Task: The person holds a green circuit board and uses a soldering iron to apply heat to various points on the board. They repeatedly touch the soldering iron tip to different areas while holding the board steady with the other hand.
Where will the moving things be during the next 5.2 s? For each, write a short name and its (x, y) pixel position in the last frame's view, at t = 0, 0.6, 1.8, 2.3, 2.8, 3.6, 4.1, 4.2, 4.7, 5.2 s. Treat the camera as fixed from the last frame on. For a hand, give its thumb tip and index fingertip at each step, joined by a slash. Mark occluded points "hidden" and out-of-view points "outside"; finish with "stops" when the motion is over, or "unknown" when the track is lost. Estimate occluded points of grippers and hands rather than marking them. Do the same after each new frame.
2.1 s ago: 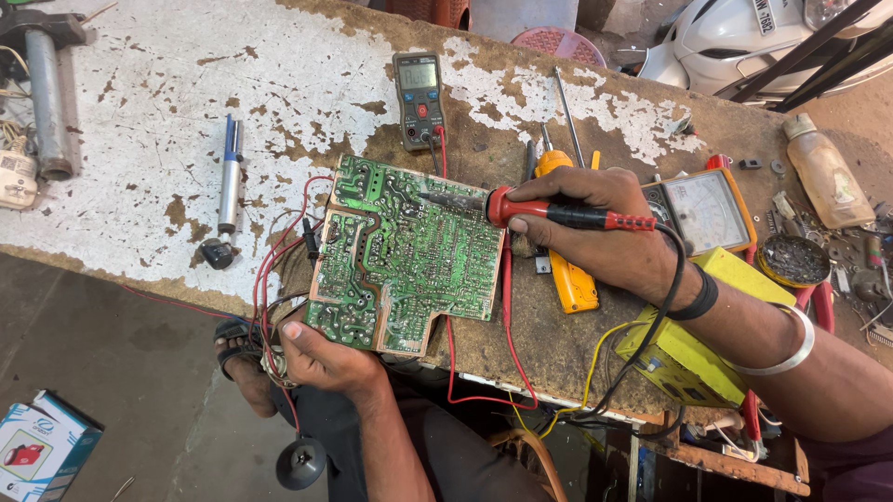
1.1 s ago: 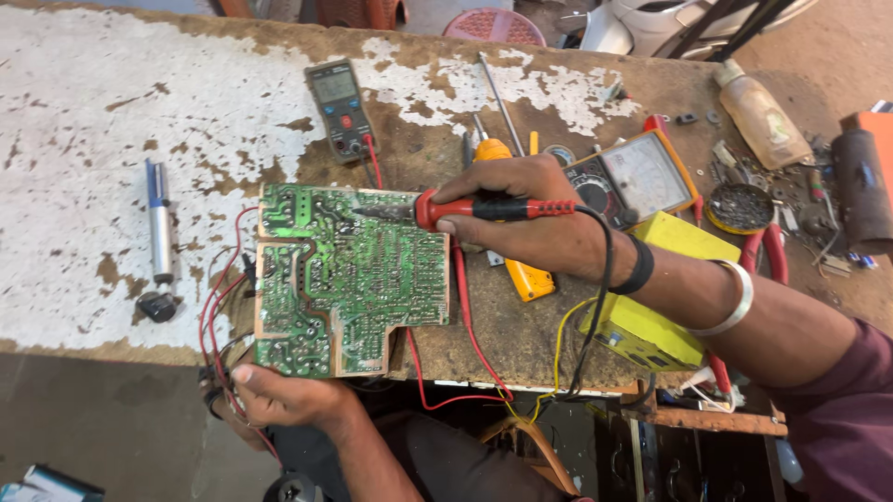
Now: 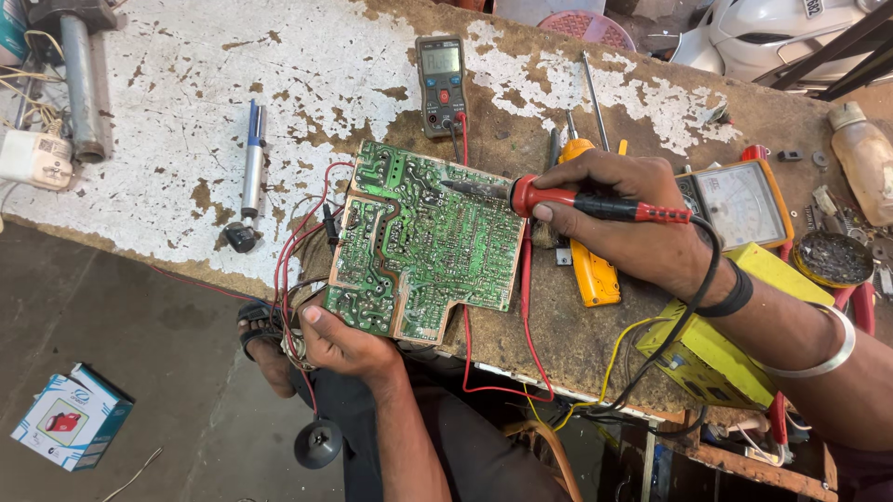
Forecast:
red and black soldering iron: (564, 201) (564, 200) (568, 198) (583, 200) (578, 211) (582, 208) stops
right hand: (548, 215)/(546, 183) (545, 215)/(542, 184) (549, 205)/(558, 184) (560, 200)/(574, 187) (554, 221)/(561, 204) (555, 209)/(570, 198) (557, 211)/(574, 202) (558, 210)/(573, 201) stops

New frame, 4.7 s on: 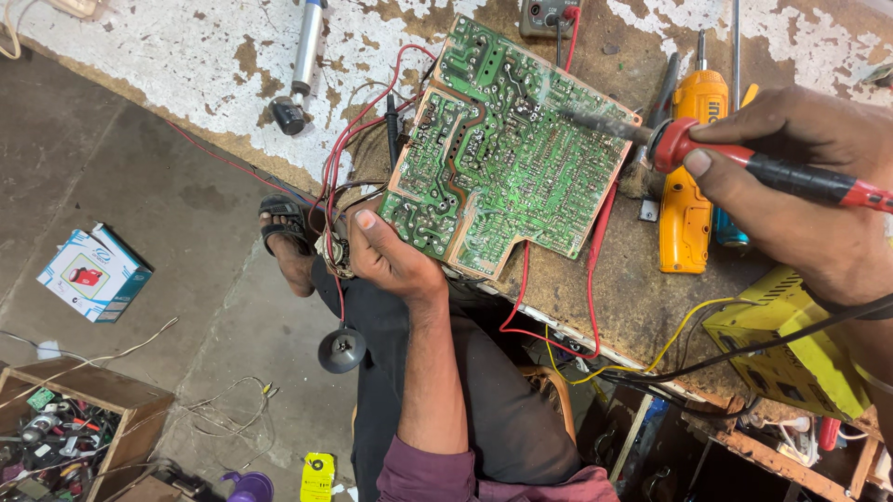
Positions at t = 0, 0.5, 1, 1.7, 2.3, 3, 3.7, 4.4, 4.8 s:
left hand: (361, 215)/(402, 212) (361, 215)/(400, 211) (355, 216)/(386, 231) (353, 219)/(389, 205) (361, 217)/(401, 218) stops
right hand: (695, 154)/(714, 142) (697, 147)/(714, 136) (695, 141)/(709, 130) (691, 145)/(704, 127) (702, 138)/(717, 126) (702, 141)/(721, 133) (702, 149)/(718, 136) stops

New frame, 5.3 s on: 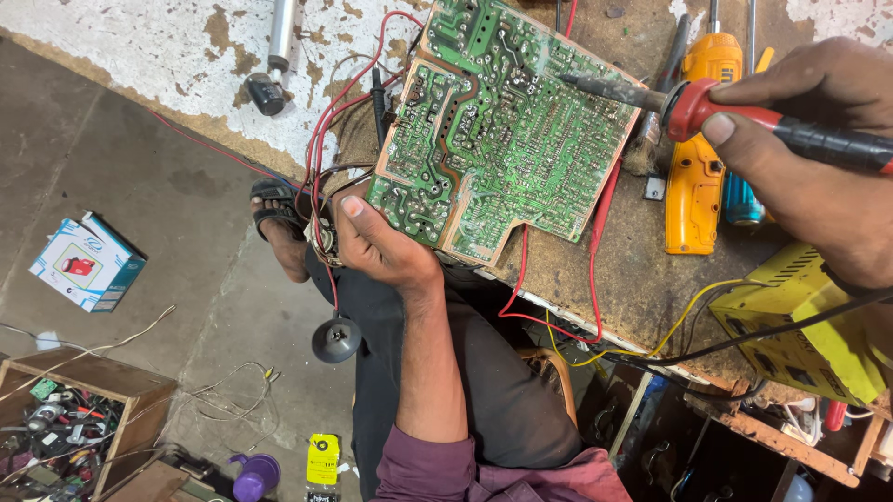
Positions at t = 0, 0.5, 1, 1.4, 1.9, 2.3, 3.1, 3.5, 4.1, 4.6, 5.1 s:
red and black soldering iron: (754, 121) (755, 121) (754, 122) (755, 118) (741, 135) (756, 116) (754, 117) (758, 114) (757, 110) (752, 112) (749, 119)

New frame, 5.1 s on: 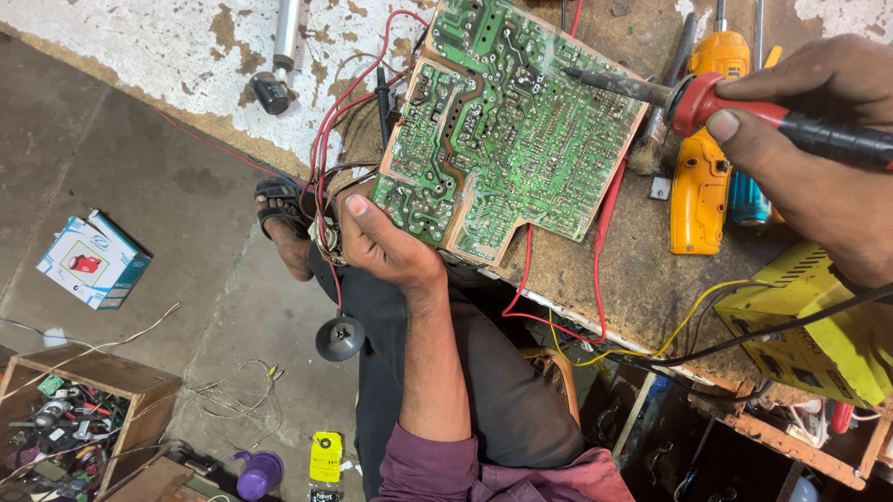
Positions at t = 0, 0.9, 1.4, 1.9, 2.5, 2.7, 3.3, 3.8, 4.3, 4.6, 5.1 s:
green circuit board: (508, 123) (506, 121) (507, 121) (506, 124) (505, 123) (504, 124) (500, 131) (496, 140) stops
red and black soldering iron: (760, 117) (756, 113) (753, 115) (756, 119) (727, 143) (727, 145) (736, 138) (725, 140) stops
left hand: (353, 201)/(397, 198) (351, 200)/(396, 197) (354, 199)/(398, 196) (354, 201)/(394, 188) (352, 201)/(395, 194) (349, 202)/(393, 195) (348, 203)/(385, 200) (344, 203)/(386, 184) (345, 203)/(389, 184) (346, 203)/(388, 188) (346, 204)/(390, 203)
right hand: (718, 120)/(738, 99) (712, 121)/(731, 104) (712, 126)/(728, 109) (711, 127)/(727, 107) (694, 157)/(704, 120) (688, 162)/(697, 126) (703, 148)/(711, 116) (692, 152)/(703, 121) stops

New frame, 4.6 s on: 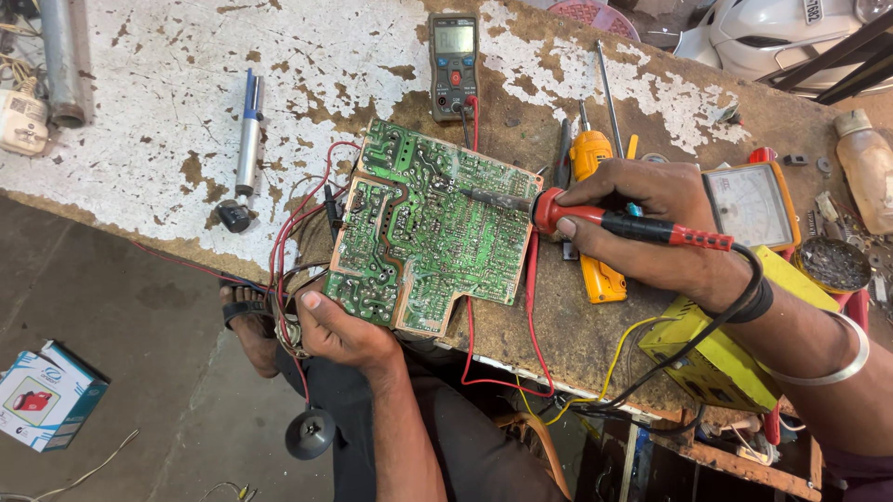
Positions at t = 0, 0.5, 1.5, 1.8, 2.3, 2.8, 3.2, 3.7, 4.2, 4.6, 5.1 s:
green circuit board: (434, 229) (434, 229) (437, 225) (435, 224) (439, 222) (437, 222) (437, 222) (438, 222) (437, 221) (446, 222) (411, 235)
red and black soldering iron: (590, 218) (590, 217) (615, 192) (624, 177) (616, 186) (609, 193) (606, 193) (603, 196) (606, 194) (612, 200) (585, 190)
left hand: (305, 298)/(343, 280) (307, 298)/(347, 292) (312, 296)/(350, 290) (311, 296)/(350, 289) (312, 296)/(352, 287) (313, 296)/(354, 287) (314, 295)/(354, 288) (314, 295)/(354, 289) (313, 295)/(353, 288) (315, 296)/(349, 301) (300, 308)/(334, 310)
right hand: (569, 226)/(572, 206) (570, 226)/(571, 205) (587, 192)/(600, 171) (595, 174)/(610, 167) (588, 186)/(604, 175) (582, 194)/(594, 177) (578, 196)/(589, 179) (573, 197)/(581, 178) (579, 196)/(588, 181) (581, 202)/(588, 182) (577, 201)/(575, 176)

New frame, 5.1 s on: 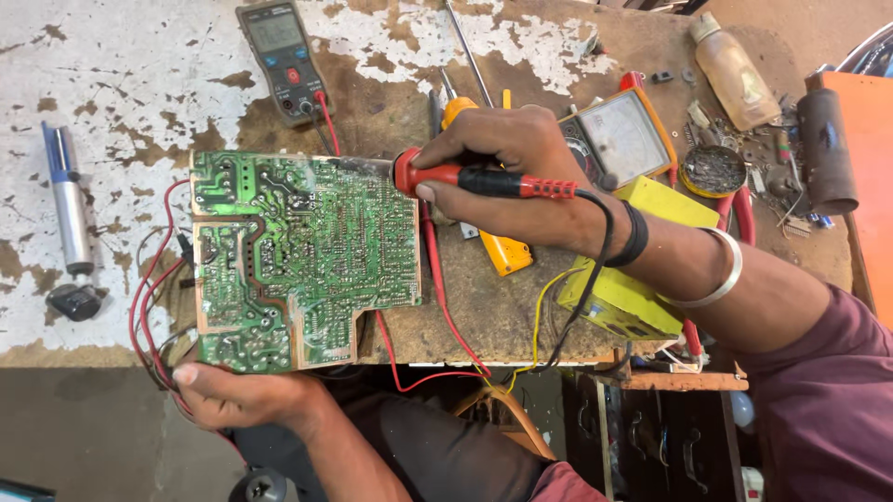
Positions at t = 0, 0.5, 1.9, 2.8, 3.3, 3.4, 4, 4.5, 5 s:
green circuit board: (300, 257) (311, 251) (310, 249) (315, 244) (315, 244) (313, 245) stops
red and black soldering iron: (444, 176) (453, 175) (460, 180) (469, 182) (466, 181) (468, 181) (473, 189) (465, 192) (469, 226)
left hand: (181, 375)/(233, 360) (182, 370)/(238, 353) (178, 370)/(227, 327) (182, 367)/(237, 343) (182, 369)/(238, 348) (180, 369)/(237, 350) (180, 369)/(238, 346) stops
right hand: (439, 190)/(429, 164) (437, 188)/(432, 162) (444, 195)/(444, 167) (448, 194)/(452, 169) (445, 195)/(446, 168) (446, 196)/(448, 170) (453, 200)/(454, 175) (443, 208)/(446, 184) (454, 241)/(446, 218)

